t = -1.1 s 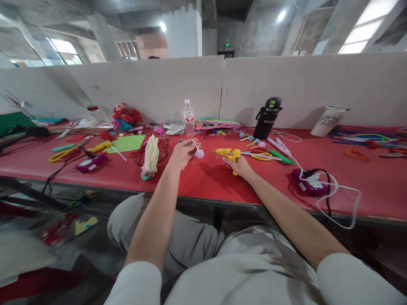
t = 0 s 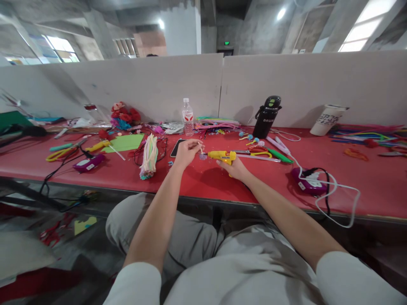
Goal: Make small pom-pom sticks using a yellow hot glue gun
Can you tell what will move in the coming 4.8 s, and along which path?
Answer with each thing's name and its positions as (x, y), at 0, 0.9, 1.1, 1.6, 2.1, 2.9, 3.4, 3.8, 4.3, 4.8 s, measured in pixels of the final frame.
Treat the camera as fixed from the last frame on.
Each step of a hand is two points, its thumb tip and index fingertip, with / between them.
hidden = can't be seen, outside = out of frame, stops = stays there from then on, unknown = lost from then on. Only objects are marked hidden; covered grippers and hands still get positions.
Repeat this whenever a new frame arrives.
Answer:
lilac pom-pom stick: (203, 155) (202, 155) (202, 155) (194, 149) (189, 150) (179, 151) (194, 166) (197, 165) (199, 159) (197, 160)
left hand: (204, 145)/(202, 144) (203, 145)/(201, 144) (203, 145)/(201, 143) (193, 137)/(191, 136) (188, 138)/(187, 136) (179, 140)/(179, 138) (202, 156)/(201, 154) (202, 153)/(200, 153) (200, 147)/(198, 147) (200, 147)/(198, 147)
right hand: (218, 161)/(217, 161) (218, 161)/(215, 158) (218, 161)/(214, 157) (222, 159)/(227, 159) (220, 175)/(225, 178) (185, 162)/(185, 166) (201, 160)/(205, 156) (203, 155)/(206, 154) (206, 156)/(207, 156) (205, 160)/(205, 159)

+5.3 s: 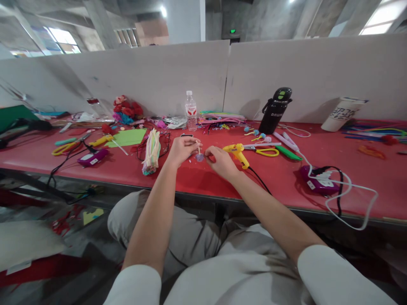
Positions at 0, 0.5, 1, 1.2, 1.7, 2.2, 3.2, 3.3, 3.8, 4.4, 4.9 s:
yellow hot glue gun: (238, 150) (238, 150) (238, 150) (238, 150) (238, 150) (238, 150) (238, 150) (238, 150) (238, 150) (224, 147) (223, 149)
right hand: (208, 158)/(205, 158) (207, 158)/(205, 158) (208, 158)/(206, 157) (212, 150)/(213, 149) (208, 150)/(210, 153) (208, 152)/(210, 154) (223, 158)/(231, 167) (232, 162)/(240, 169) (257, 157)/(254, 155) (221, 157)/(221, 158) (219, 159)/(225, 164)

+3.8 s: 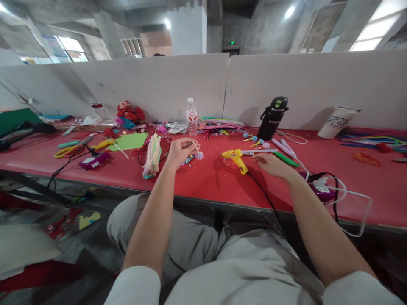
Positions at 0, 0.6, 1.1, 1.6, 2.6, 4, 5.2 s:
yellow hot glue gun: (236, 156) (223, 152) (222, 154) (222, 154) (234, 152) (237, 155) (237, 155)
lilac pom-pom stick: (200, 154) (200, 157) (200, 156) (199, 156) (191, 150) (188, 144) (182, 149)
left hand: (199, 145)/(197, 143) (202, 147)/(199, 145) (200, 146)/(198, 144) (199, 145)/(197, 144) (188, 138)/(187, 137) (184, 133)/(183, 132) (181, 140)/(180, 138)
right hand: (255, 163)/(253, 160) (220, 162)/(220, 163) (219, 164)/(224, 169) (218, 164)/(225, 169) (228, 160)/(235, 162) (188, 163)/(186, 163) (193, 160)/(191, 160)

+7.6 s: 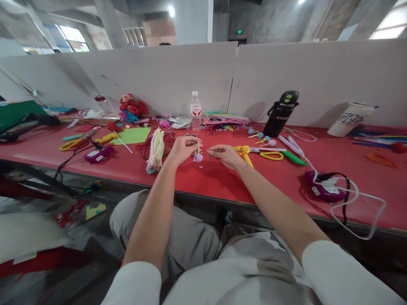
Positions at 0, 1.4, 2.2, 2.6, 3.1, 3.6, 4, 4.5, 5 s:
lilac pom-pom stick: (198, 156) (205, 160) (205, 160) (204, 157) (201, 154) (201, 154) (202, 155) (200, 153) (204, 152)
left hand: (203, 145)/(203, 143) (209, 149)/(207, 146) (210, 150)/(208, 146) (209, 147)/(206, 144) (204, 142)/(201, 140) (204, 142)/(201, 141) (203, 142)/(200, 141) (201, 141)/(198, 140) (206, 140)/(202, 139)
right hand: (210, 153)/(209, 150) (208, 150)/(206, 149) (210, 147)/(209, 151) (211, 147)/(210, 149) (209, 151)/(208, 152) (206, 154)/(203, 156) (207, 153)/(204, 155) (208, 155)/(205, 155) (208, 152)/(208, 152)

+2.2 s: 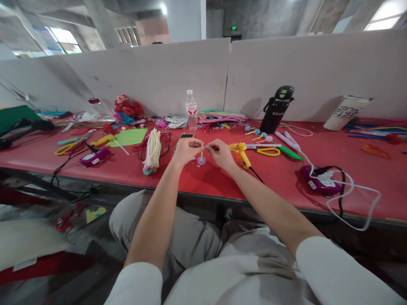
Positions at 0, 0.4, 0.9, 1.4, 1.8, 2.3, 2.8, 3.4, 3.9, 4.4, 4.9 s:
yellow hot glue gun: (241, 149) (241, 149) (241, 149) (241, 149) (241, 149) (241, 149) (241, 149) (241, 149) (241, 149) (241, 149) (233, 148)
lilac pom-pom stick: (202, 159) (200, 156) (197, 153) (197, 153) (198, 154) (197, 153) (200, 151) (202, 151) (197, 150) (191, 149) (199, 152)
left hand: (207, 148)/(204, 145) (205, 145)/(202, 143) (200, 141)/(197, 139) (200, 141)/(197, 140) (199, 141)/(196, 140) (197, 140)/(194, 139) (201, 140)/(198, 138) (203, 142)/(201, 140) (197, 138)/(195, 137) (191, 137)/(189, 136) (201, 141)/(199, 139)
right hand: (206, 146)/(206, 149) (207, 146)/(206, 148) (205, 150)/(204, 151) (202, 153)/(199, 155) (204, 152)/(200, 154) (204, 154)/(201, 154) (205, 151)/(204, 151) (204, 152)/(205, 152) (209, 149)/(207, 152) (219, 161)/(226, 169) (226, 155)/(230, 153)

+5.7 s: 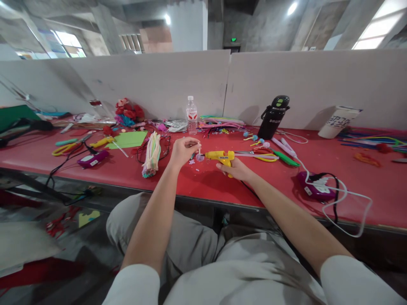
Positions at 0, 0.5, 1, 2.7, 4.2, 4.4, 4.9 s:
yellow hot glue gun: (223, 157) (224, 156) (225, 157) (232, 154) stops
lilac pom-pom stick: (200, 156) (200, 155) (198, 153) (185, 151) (200, 165) (202, 166) (202, 162)
left hand: (202, 145)/(200, 143) (202, 145)/(199, 143) (198, 142)/(195, 141) (186, 140)/(185, 138) (204, 153)/(204, 150) (204, 153)/(204, 150) (202, 149)/(200, 148)

